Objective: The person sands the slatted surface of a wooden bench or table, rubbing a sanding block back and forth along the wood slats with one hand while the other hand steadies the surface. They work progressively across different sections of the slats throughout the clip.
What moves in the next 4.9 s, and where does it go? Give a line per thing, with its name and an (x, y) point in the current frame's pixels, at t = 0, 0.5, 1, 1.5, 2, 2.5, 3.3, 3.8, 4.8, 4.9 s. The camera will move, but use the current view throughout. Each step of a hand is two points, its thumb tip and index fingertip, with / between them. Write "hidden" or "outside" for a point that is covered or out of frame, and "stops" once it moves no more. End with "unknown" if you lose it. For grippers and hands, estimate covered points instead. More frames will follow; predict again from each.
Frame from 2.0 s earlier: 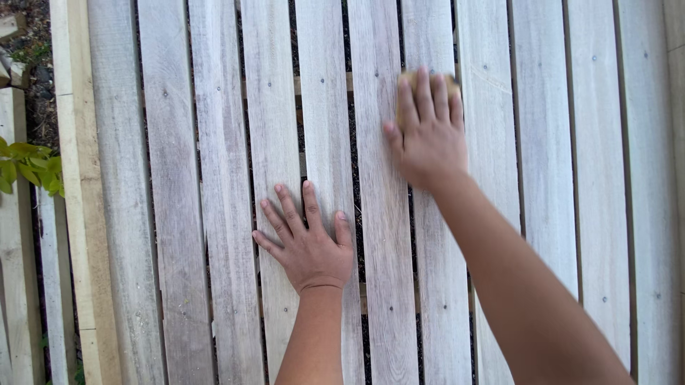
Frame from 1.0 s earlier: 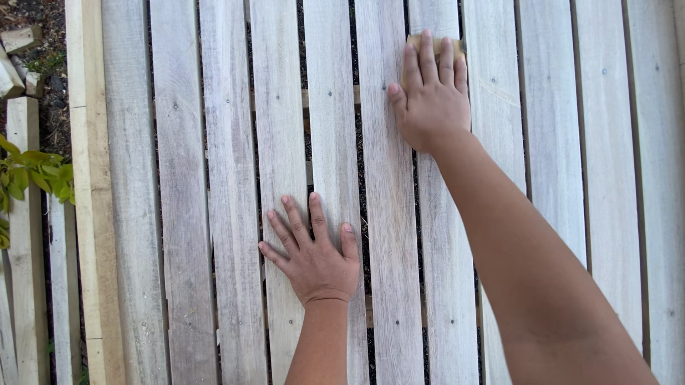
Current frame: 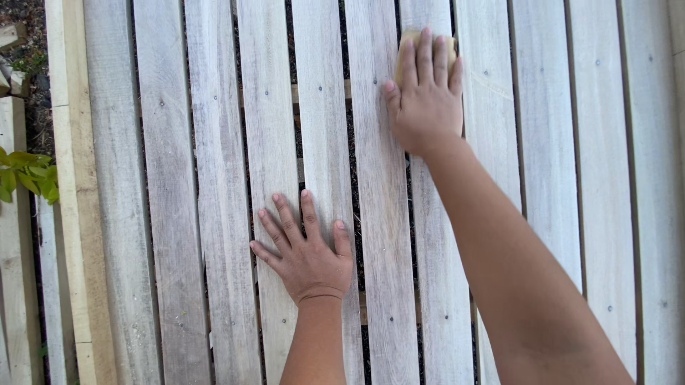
tan-backed sandpaper sheet: (426, 61) (433, 246) (421, 98) (434, 170) (434, 173) (431, 90) (425, 110) (436, 253) (436, 295) (431, 266)
right hand: (387, 80)/(408, 37) (390, 269)/(408, 217) (383, 116)/(405, 72) (391, 186)/(407, 139) (392, 195)/(412, 147) (391, 109)/(414, 65) (383, 128)/(401, 81) (405, 279)/(418, 228) (403, 321)/(419, 273) (399, 291)/(416, 242)

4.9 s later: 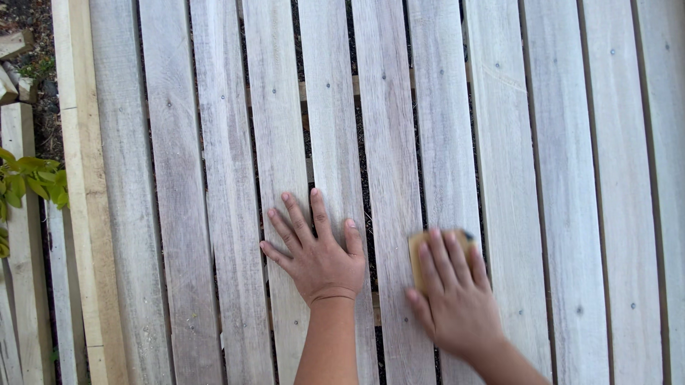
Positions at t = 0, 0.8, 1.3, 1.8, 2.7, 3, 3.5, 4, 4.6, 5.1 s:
tan-backed sandpaper sheet: (444, 264) (446, 286) (432, 41) (415, 271) (408, 286) (389, 93) (403, 261) (383, 107) (410, 170) (366, 236)
left hand: (347, 223)/(311, 189) (347, 220)/(312, 189) (347, 221)/(312, 188) (350, 221)/(313, 188) (350, 219)/(316, 187) (346, 219)/(315, 186) (346, 220)/(315, 187) (345, 217)/(314, 186) (414, 246)/(408, 184) (385, 277)/(374, 224)
right hand: (412, 291)/(428, 240) (405, 305)/(426, 255) (387, 59)/(410, 12) (384, 292)/(389, 244) (379, 315)/(379, 269) (353, 114)/(360, 72) (376, 296)/(380, 251) (367, 133)/(374, 98) (454, 172)/(418, 166) (449, 192)/(464, 155)

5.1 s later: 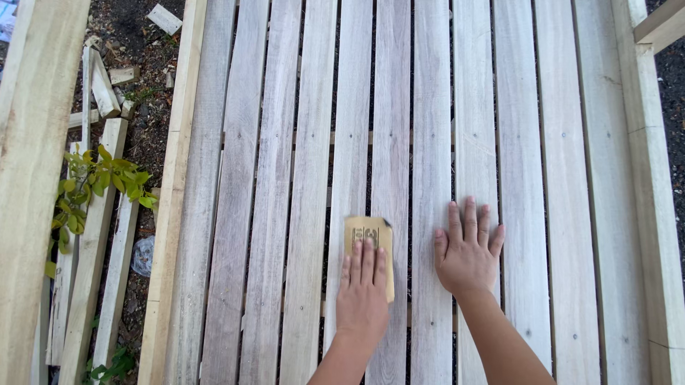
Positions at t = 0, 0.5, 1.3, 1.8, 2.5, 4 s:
tan-backed sandpaper sheet: (368, 258) (377, 183) (386, 183) (387, 188) (383, 222) (384, 189)
left hand: (379, 295)/(376, 249) (409, 201)/(395, 168) (419, 196)/(395, 162) (420, 200)/(404, 168) (420, 237)/(398, 200) (417, 206)/(405, 168)

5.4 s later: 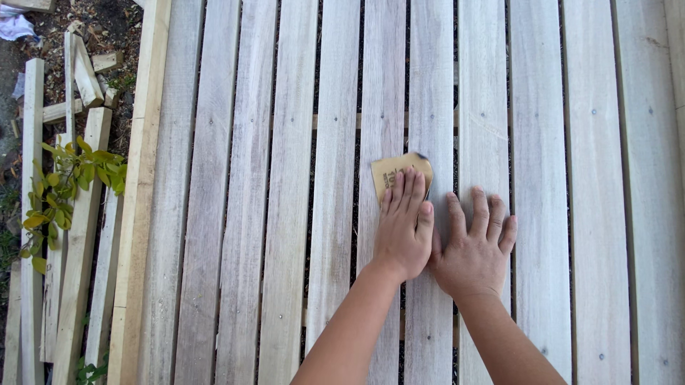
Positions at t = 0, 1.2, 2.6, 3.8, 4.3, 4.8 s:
tan-backed sandpaper sheet: (402, 190) (411, 168) (412, 137) (377, 203) (382, 262) (383, 111)
left hand: (430, 199)/(417, 168) (439, 169)/(423, 134) (444, 148)/(432, 117) (422, 215)/(401, 175) (420, 286)/(406, 241) (422, 128)/(401, 94)

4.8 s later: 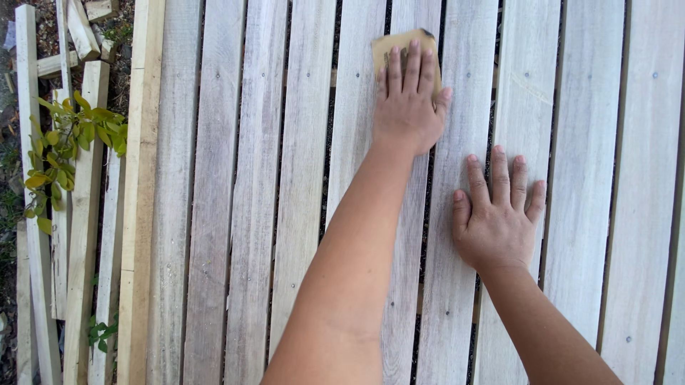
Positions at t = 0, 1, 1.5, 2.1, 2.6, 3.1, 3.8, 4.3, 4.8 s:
tan-backed sandpaper sheet: (407, 71) (406, 95) (395, 199) (392, 261) (406, 64) (393, 264) (399, 195) (445, 79) (431, 122)
left hand: (450, 91)/(428, 51) (448, 121)/(434, 79) (435, 218)/(421, 174) (434, 284)/(426, 237) (446, 85)/(431, 45) (432, 291)/(422, 245) (434, 207)/(412, 166) (481, 83)/(453, 55) (465, 127)/(442, 95)
right hand: (460, 193)/(473, 158) (458, 194)/(471, 158) (458, 190)/(470, 156) (457, 190)/(471, 155) (458, 193)/(470, 158) (463, 185)/(484, 152) (460, 182)/(494, 148) (462, 183)/(491, 150) (461, 186)/(488, 147)

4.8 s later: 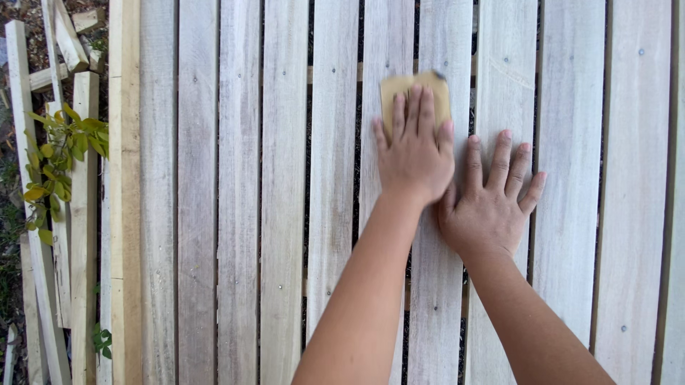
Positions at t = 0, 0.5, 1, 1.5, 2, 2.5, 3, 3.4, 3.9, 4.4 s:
tan-backed sandpaper sheet: (415, 114) (416, 139) (416, 159) (416, 160) (418, 144) (418, 88) (378, 136) (384, 158) (391, 154) (392, 261)
left hand: (450, 117)/(426, 85) (444, 146)/(422, 113) (440, 166)/(418, 135) (438, 171)/(418, 138) (440, 151)/(419, 121) (442, 101)/(424, 67) (428, 148)/(398, 107) (428, 184)/(413, 137) (437, 169)/(420, 125) (436, 284)/(421, 234)
right hand: (449, 179)/(475, 137) (446, 179)/(478, 138) (447, 177)/(476, 139) (446, 177)/(474, 140) (448, 177)/(475, 140) (451, 176)/(476, 140) (451, 177)/(474, 140) (455, 176)/(477, 141) (453, 171)/(475, 140) (457, 168)/(483, 137)

